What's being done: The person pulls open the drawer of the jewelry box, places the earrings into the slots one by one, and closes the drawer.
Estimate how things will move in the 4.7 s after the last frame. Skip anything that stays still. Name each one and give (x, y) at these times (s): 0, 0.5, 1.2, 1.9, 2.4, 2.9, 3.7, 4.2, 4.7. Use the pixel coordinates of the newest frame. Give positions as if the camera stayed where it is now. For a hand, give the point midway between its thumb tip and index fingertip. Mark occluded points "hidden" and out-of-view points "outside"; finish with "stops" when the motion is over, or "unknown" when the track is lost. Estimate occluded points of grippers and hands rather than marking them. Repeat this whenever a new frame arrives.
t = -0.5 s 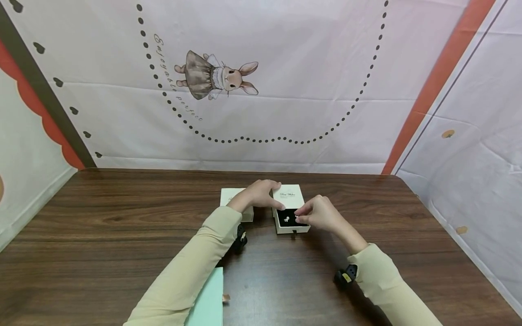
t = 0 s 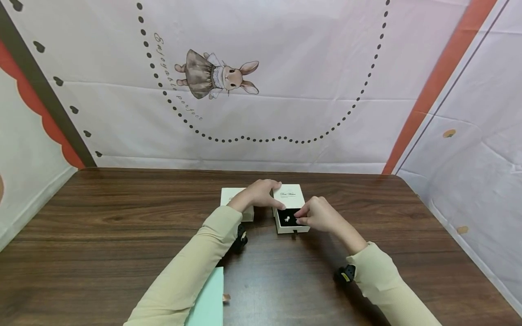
right hand: (293, 220) (294, 219) (297, 217) (305, 220) (305, 221) (304, 220) (302, 214) (301, 213) (300, 210)

